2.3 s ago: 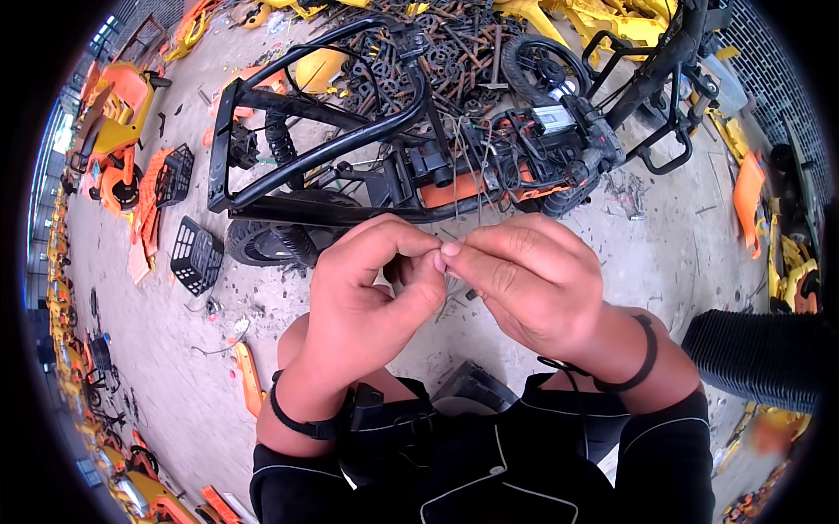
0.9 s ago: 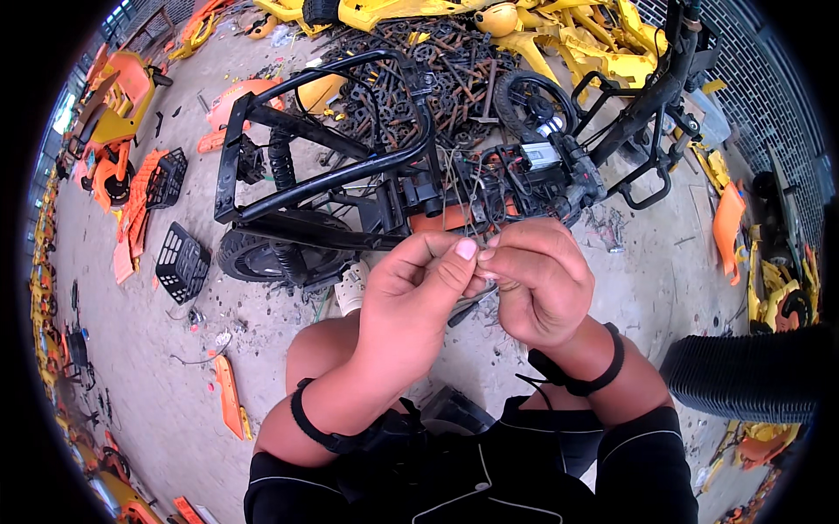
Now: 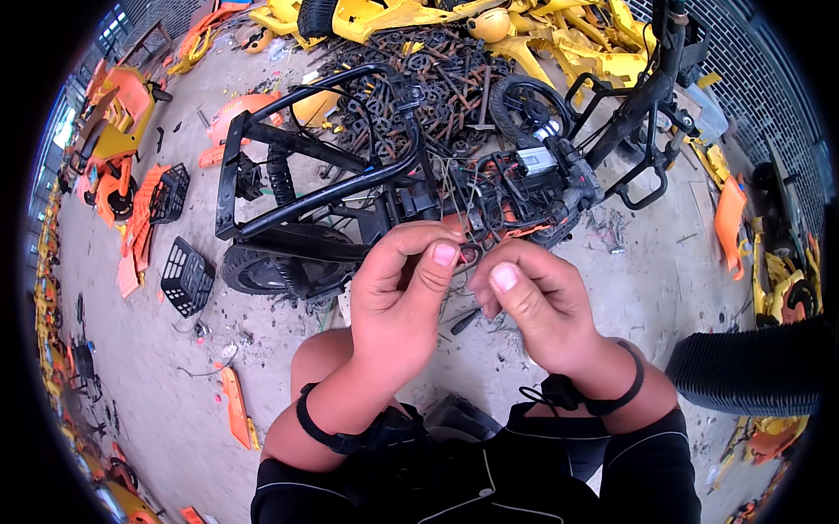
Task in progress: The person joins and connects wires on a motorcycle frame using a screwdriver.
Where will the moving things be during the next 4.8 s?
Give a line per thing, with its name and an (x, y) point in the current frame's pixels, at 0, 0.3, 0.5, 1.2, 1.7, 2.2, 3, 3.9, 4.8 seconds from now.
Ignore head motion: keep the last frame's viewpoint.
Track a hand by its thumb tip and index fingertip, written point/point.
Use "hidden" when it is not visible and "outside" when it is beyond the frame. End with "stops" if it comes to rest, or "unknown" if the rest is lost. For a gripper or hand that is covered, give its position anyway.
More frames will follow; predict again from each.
dark grey cable with exposed wire ends: (468, 253) (474, 260) (477, 261) (469, 266) (448, 271) (461, 278) (461, 272) (452, 284) (456, 244)
left hand: (448, 250)/(454, 239) (460, 260)/(471, 250) (463, 269)/(474, 253) (463, 280)/(468, 250) (457, 295)/(458, 255) (453, 297)/(448, 258) (447, 290)/(453, 264) (445, 291)/(449, 282) (452, 263)/(458, 249)
right hand: (490, 277)/(479, 277) (490, 268)/(469, 277) (496, 268)/(471, 282) (482, 275)/(471, 284) (501, 262)/(492, 260) (476, 283)/(473, 261) (478, 254)/(462, 251) (461, 277)/(457, 272) (476, 222)/(461, 226)

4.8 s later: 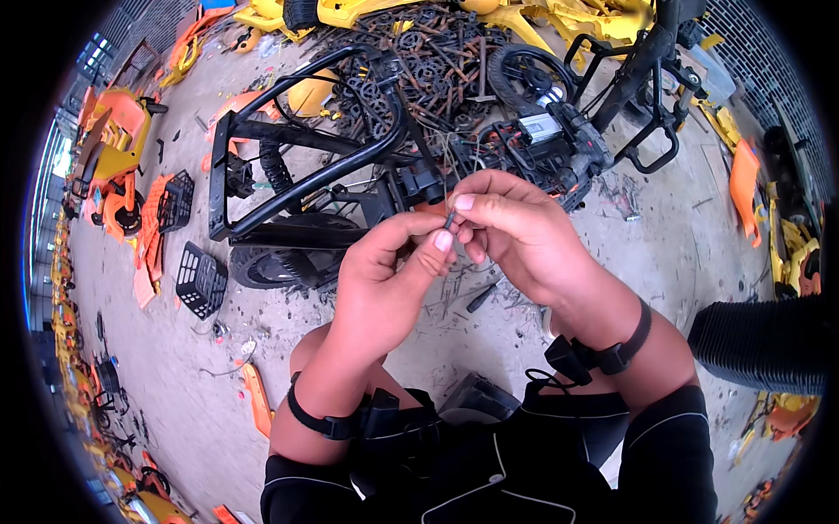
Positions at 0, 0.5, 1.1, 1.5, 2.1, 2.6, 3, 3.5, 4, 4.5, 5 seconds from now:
dark grey cable with exposed wire ends: (450, 221) (409, 202) (376, 208) (377, 223) (379, 240) (370, 237) (365, 215) (351, 222) (341, 226) (360, 215) (400, 226)
black-handled screwdriver: (494, 286) (494, 286) (494, 286) (494, 286) (497, 275) (503, 282) (513, 305) (502, 327) (524, 336) (497, 307) (497, 307)
left hand: (447, 241)/(453, 226) (415, 216)/(421, 199) (371, 212)/(385, 199) (375, 223)/(394, 222) (349, 238)/(375, 226) (352, 210)/(388, 220) (340, 232)/(369, 201) (323, 247)/(341, 208) (306, 261)/(332, 214) (329, 250)/(355, 223) (394, 253)/(405, 246)
right hand: (468, 195)/(454, 201) (578, 113)/(562, 117) (549, 143)/(556, 157) (507, 248)/(509, 246) (476, 298)/(485, 311) (480, 298)/(478, 306) (505, 318)/(501, 322) (491, 342)/(493, 346) (508, 350)/(509, 351) (529, 331)/(535, 327) (542, 321)/(542, 318)

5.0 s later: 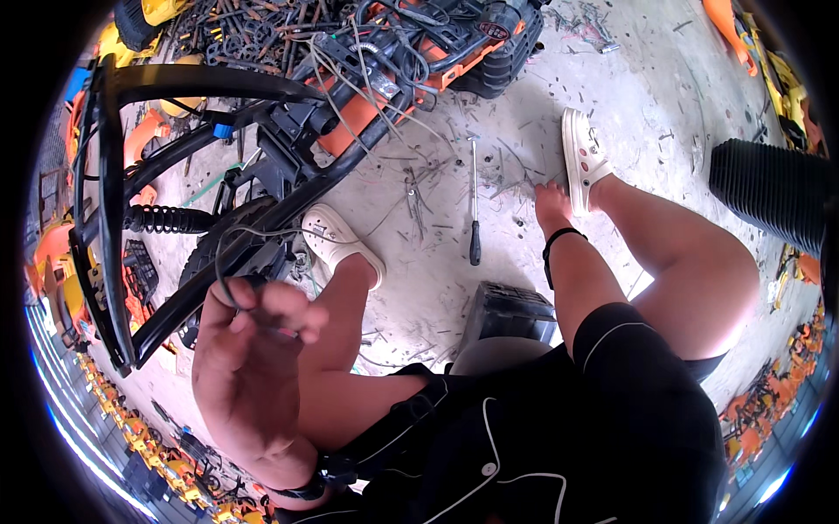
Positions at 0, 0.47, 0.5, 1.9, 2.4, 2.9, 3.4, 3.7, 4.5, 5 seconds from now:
dark grey cable with exposed wire ends: (219, 269) (233, 345) (218, 356) (173, 471) (172, 473) (189, 478) (187, 447) (181, 434) (184, 412) (186, 419)
silver coil spring with hook: hidden hidden hidden (262, 465) (299, 486) (355, 479) (297, 443) (279, 404) (269, 390) (274, 395)
left hand: (230, 321)/(247, 288) (256, 363)/(229, 317) (247, 377)/(215, 336) (219, 476)/(172, 475) (211, 476)/(171, 474) (225, 472)/(188, 476) (238, 446)/(183, 437) (225, 434)/(176, 425) (224, 400)/(179, 403) (228, 410)/(182, 408)
right hand: (542, 196)/(540, 190) (492, 195)/(503, 182) (479, 194)/(491, 177) (316, 506)/(308, 485) (299, 523)/(318, 458) (287, 475)/(334, 447) (319, 474)/(356, 439) (343, 420)/(299, 437) (316, 418)/(293, 400) (316, 428)/(309, 403)

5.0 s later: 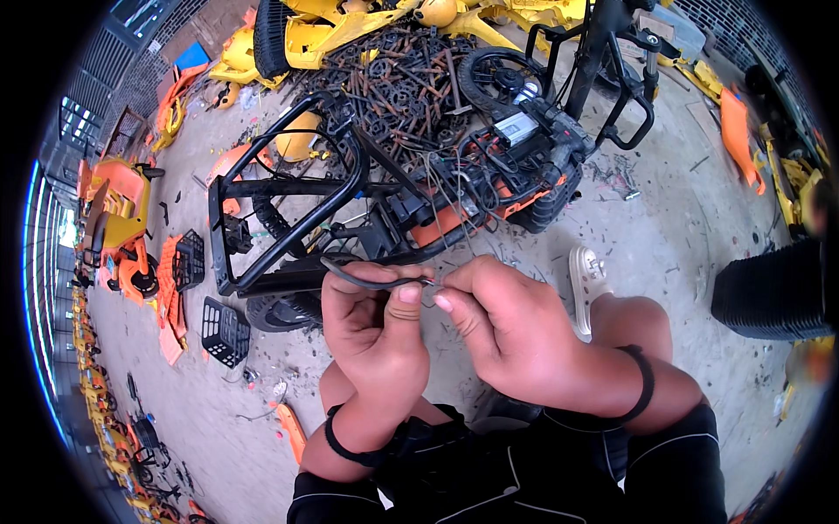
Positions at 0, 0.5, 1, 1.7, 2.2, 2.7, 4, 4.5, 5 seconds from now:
dark grey cable with exposed wire ends: (378, 286) (380, 286) (377, 272) (416, 243) (401, 246) (399, 255) (408, 267) (405, 264) (424, 269)
silver coil spring with hook: (437, 287) (437, 287) (432, 289) (449, 280) (455, 297) (487, 307) (471, 248) (514, 314) (483, 286)
left hand: (414, 284)/(384, 277) (415, 284)/(384, 280) (410, 276)/(389, 268) (442, 286)/(436, 252) (395, 266)/(431, 250) (379, 257)/(413, 261) (438, 275)/(440, 282) (411, 275)/(428, 271) (436, 281)/(449, 274)
right hand: (443, 312)/(453, 291) (441, 311)/(455, 295) (443, 291)/(448, 295) (461, 278)/(465, 279) (457, 287)/(462, 291) (445, 323)/(463, 285) (464, 270)/(465, 275) (485, 323)/(499, 295) (502, 319)/(505, 288)

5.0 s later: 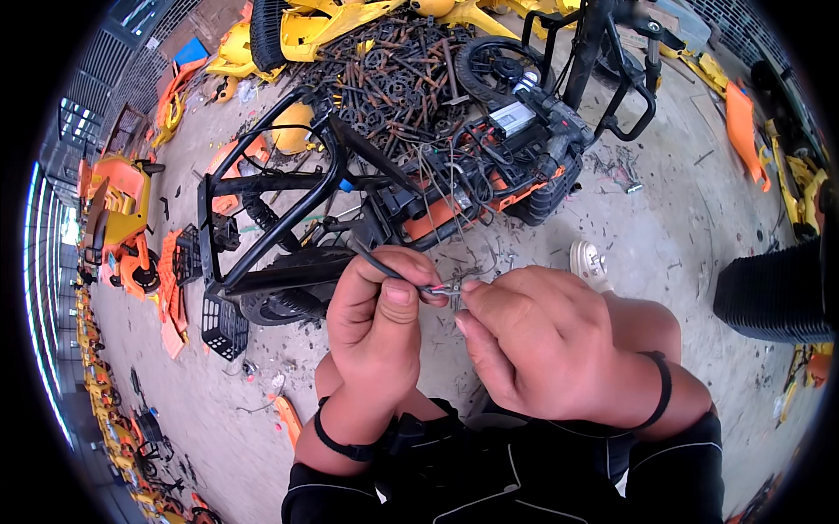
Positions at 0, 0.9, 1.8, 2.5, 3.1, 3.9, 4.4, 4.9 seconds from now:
dark grey cable with exposed wire ends: (391, 272) (379, 277) (375, 281) (374, 282) (376, 279) (382, 275) (415, 255) (421, 252)
silver coil spring with hook: (455, 291) (432, 295) (427, 294) (475, 314) (481, 317) (436, 295) (471, 303) (479, 297)
left hand: (402, 287)/(419, 278) (393, 292)/(410, 282) (397, 293)/(409, 281) (391, 297)/(407, 284) (393, 292)/(410, 283) (387, 293)/(404, 287) (433, 296)/(441, 247) (435, 297)/(444, 260)
right hand: (477, 326)/(477, 295) (469, 333)/(454, 300) (436, 325)/(446, 298) (437, 321)/(464, 284) (434, 322)/(465, 296) (451, 286)/(463, 273) (480, 278)/(474, 272) (479, 245)/(460, 277)

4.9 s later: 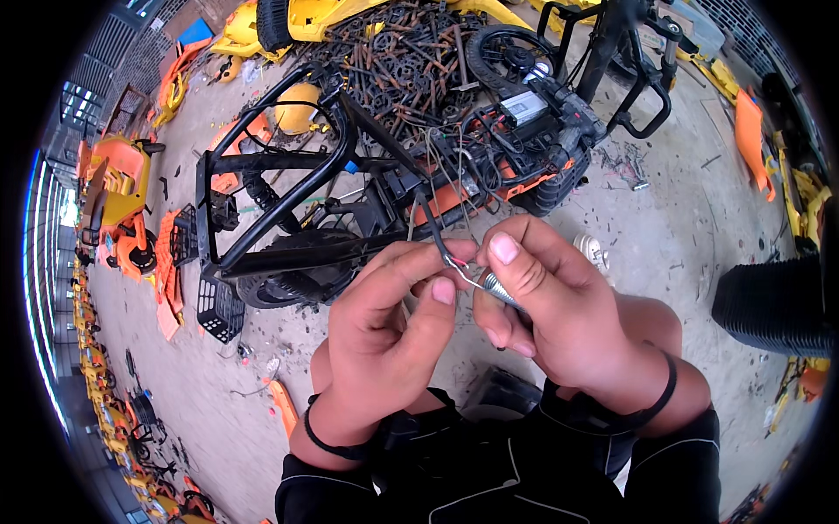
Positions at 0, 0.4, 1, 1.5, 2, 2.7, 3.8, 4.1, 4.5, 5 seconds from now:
dark grey cable with exposed wire ends: (437, 237) (430, 246) (425, 242) (426, 240) (429, 241) (444, 230) (449, 228) (447, 232) (436, 221) (429, 221)
silver coil spring with hook: (498, 288) (462, 282) (454, 277) (461, 274) (493, 290) (491, 287) (496, 286) (496, 288) (489, 276) (482, 266)
left hand: (449, 286)/(461, 248) (443, 281)/(447, 260) (427, 273)/(419, 260) (440, 273)/(437, 261) (431, 270)/(424, 263) (443, 261)/(441, 247) (450, 261)/(441, 263) (450, 265)/(441, 267) (442, 251)/(442, 248) (444, 264)/(446, 213)
right hand: (501, 233)/(478, 266) (477, 285)/(474, 271) (472, 272)/(459, 288) (477, 257)/(459, 287) (457, 297)/(461, 271) (459, 284)/(466, 266) (468, 280)/(480, 260) (466, 281)/(481, 264) (455, 282)/(465, 255) (462, 281)/(460, 253)

